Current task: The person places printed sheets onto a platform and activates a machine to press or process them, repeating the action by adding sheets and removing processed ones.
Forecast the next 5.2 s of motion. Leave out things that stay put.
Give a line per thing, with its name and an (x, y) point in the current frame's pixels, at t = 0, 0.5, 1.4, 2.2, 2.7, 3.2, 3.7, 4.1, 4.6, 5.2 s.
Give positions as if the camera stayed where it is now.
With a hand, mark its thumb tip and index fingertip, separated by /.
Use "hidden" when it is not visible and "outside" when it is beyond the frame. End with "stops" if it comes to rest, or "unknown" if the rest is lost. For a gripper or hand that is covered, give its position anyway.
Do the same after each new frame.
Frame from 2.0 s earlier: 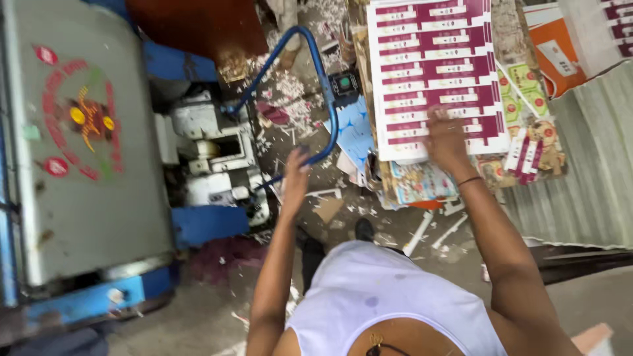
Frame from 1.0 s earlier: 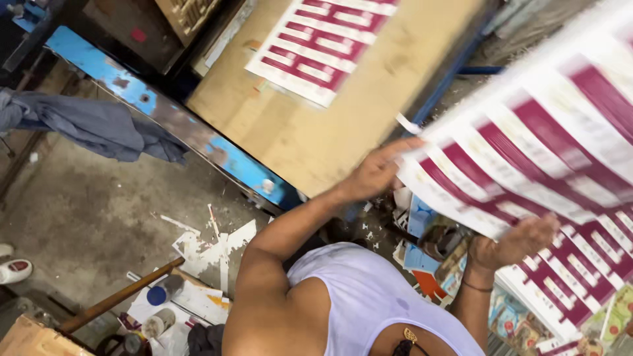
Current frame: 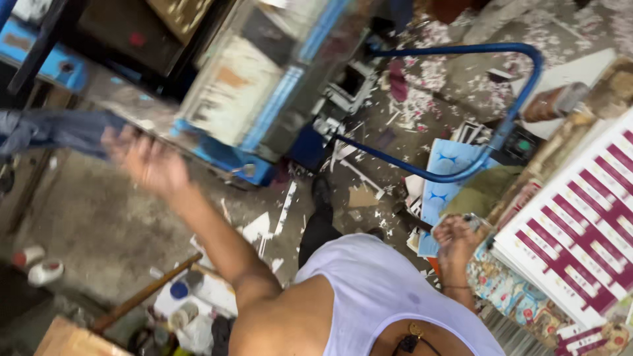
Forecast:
maroon and white printed sheet: (579, 227) (615, 201) (597, 231) (323, 26) (323, 26) (323, 26) (323, 26) (323, 26) hidden hidden
maroon and white printed sheet: hidden hidden (557, 230) (557, 230) (557, 230) (535, 215) (600, 270) (474, 72) (334, 56) hidden
maroon and white printed sheet: hidden hidden hidden hidden (597, 207) (597, 207) (597, 207) (597, 207) (597, 207) outside
left hand: (137, 145)/(103, 134) (474, 151)/(483, 139) (481, 226)/(504, 210) (231, 60)/(229, 56) (282, 155)/(282, 143) (487, 271)/(489, 251) (529, 333)/(580, 350) (345, 120)/(352, 97) (259, 79)/(252, 73) (280, 130)/(280, 114)
right hand: (453, 218)/(448, 220) (625, 290)/outside (540, 281)/(603, 274) (445, 133)/(446, 127) (474, 259)/(474, 243) (494, 287)/(521, 276) (532, 293)/(538, 279) (476, 173)/(474, 151) (448, 134)/(448, 134) (535, 224)/(566, 214)

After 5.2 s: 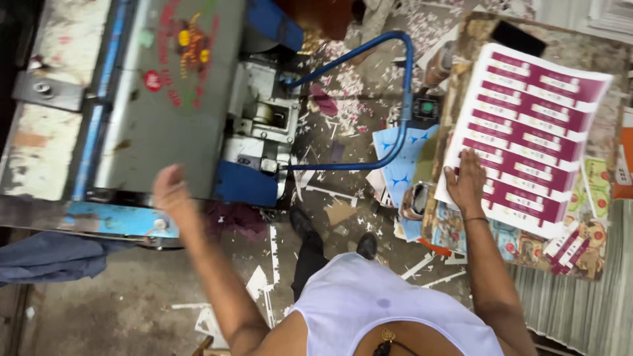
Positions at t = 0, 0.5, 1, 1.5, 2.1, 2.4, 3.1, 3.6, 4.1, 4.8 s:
maroon and white printed sheet: (524, 136) (523, 145) (540, 199) (297, 67) (209, 107) (209, 107) (209, 107) (209, 107) hidden hidden
maroon and white printed sheet: hidden hidden (491, 138) (491, 138) (511, 144) (541, 168) (531, 154) (525, 191) (267, 87) hidden
left hand: (181, 181)/(175, 168) (458, 189)/(445, 172) (476, 264)/(502, 254) (225, 133)/(224, 122) (114, 194)/(108, 187) (151, 242)/(141, 231) (464, 196)/(453, 174) (437, 252)/(457, 234) (219, 152)/(216, 142) (152, 255)/(157, 242)
right hand: (448, 169)/(469, 150) (470, 230)/(498, 203) (483, 236)/(501, 221) (321, 131)/(305, 116) (443, 119)/(453, 113) (478, 192)/(483, 176) (487, 231)/(510, 209) (496, 235)/(540, 226) (314, 151)/(300, 133) (404, 247)/(394, 238)

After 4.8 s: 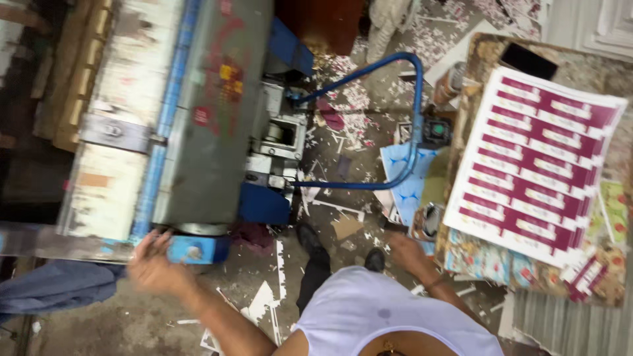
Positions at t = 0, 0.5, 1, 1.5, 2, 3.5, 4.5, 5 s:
maroon and white printed sheet: (532, 163) (508, 131) (513, 164) (392, 71) (258, 98) hidden hidden hidden
maroon and white printed sheet: hidden hidden (497, 153) (497, 153) (497, 153) (574, 203) (243, 102) (243, 102)
maroon and white printed sheet: hidden hidden hidden hidden hidden (506, 148) (506, 148) (545, 169)
left hand: (142, 248)/(147, 236) (436, 189)/(420, 167) (508, 251)/(532, 221) (277, 172)/(277, 152) (176, 148)/(171, 145) (535, 250)/(557, 215) (171, 154)/(166, 150) (207, 243)/(201, 230)
right hand: (393, 247)/(384, 238) (548, 228)/(572, 216) (492, 247)/(528, 233) (401, 175)/(392, 160) (333, 143)/(330, 141) (535, 268)/(554, 249) (403, 126)/(403, 122) (484, 191)/(485, 175)

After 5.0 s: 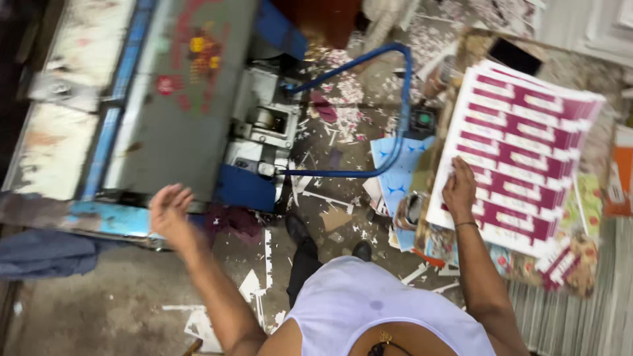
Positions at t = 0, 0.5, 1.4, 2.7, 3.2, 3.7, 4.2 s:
maroon and white printed sheet: (509, 158) (540, 171) (336, 75) hidden hidden (234, 164) hidden
maroon and white printed sheet: hidden hidden (487, 175) (551, 173) (526, 189) (491, 206) (291, 97)
left hand: (180, 206)/(175, 193) (455, 207)/(443, 183) (267, 147)/(263, 127) (389, 202)/(396, 188) (504, 225)/(498, 195) (401, 227)/(413, 207) (239, 153)/(238, 145)
right hand: (454, 179)/(455, 164) (490, 244)/(509, 227) (381, 148)/(377, 132) (506, 227)/(507, 214) (499, 259)/(523, 238) (491, 245)/(542, 226) (339, 158)/(324, 142)

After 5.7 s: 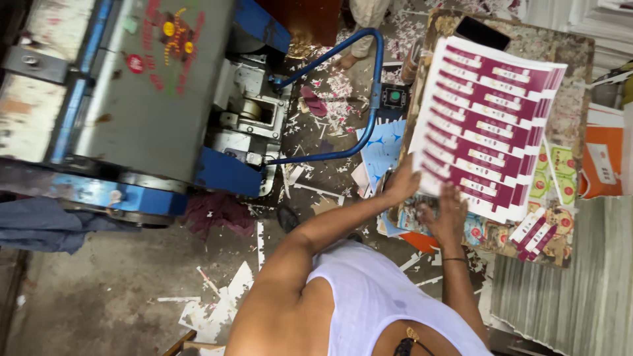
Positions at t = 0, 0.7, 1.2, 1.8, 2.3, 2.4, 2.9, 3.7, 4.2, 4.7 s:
maroon and white printed sheet: (483, 124) (323, 30) (218, 64) hidden hidden hidden (180, 78) hidden hidden hidden
maroon and white printed sheet: hidden (478, 129) (478, 129) (491, 142) (487, 136) (487, 136) (461, 136) (224, 63) hidden hidden
maroon and white printed sheet: hidden hidden hidden hidden hidden hidden (500, 202) (500, 202) (483, 123) (533, 149)
left hand: (420, 178)/(418, 153) (238, 102)/(240, 87) (164, 110)/(164, 107) (144, 138)/(140, 126) (425, 184)/(411, 162) (428, 184)/(420, 159) (357, 178)/(376, 157) (161, 109)/(161, 106) (122, 160)/(114, 155) (440, 200)/(428, 177)
right hand: (424, 201)/(447, 182) (342, 102)/(342, 90) (326, 93)/(317, 90) (456, 159)/(453, 152) (446, 210)/(471, 192) (433, 211)/(458, 191) (433, 185)/(468, 171) (372, 87)/(370, 85) (454, 161)/(455, 142) (502, 213)/(528, 200)

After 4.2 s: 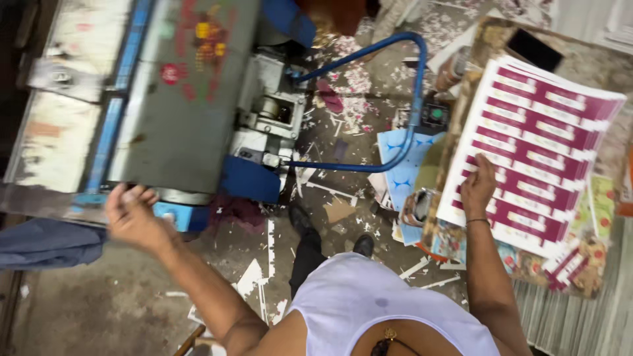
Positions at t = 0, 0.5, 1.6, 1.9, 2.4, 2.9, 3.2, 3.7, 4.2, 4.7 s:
maroon and white printed sheet: (526, 153) (576, 178) (287, 72) (254, 75) hidden hidden hidden (226, 132) hidden hidden
maroon and white printed sheet: hidden hidden (518, 152) (518, 152) (534, 164) (557, 175) (569, 175) (492, 159) (278, 76) (175, 95)
left hand: (137, 192)/(128, 188) (463, 216)/(449, 191) (244, 133)/(244, 122) (193, 119)/(192, 116) (99, 220)/(89, 219) (445, 214)/(449, 195) (488, 221)/(484, 191) (380, 206)/(392, 187) (222, 136)/(221, 129) (104, 208)/(98, 206)
right hand: (480, 177)/(482, 158) (528, 231)/(557, 218) (344, 136)/(330, 120) (362, 120)/(360, 117) (478, 170)/(488, 157) (589, 248)/(603, 236) (487, 247)/(514, 229) (479, 223)/(518, 208) (322, 145)/(312, 131) (526, 137)/(521, 137)

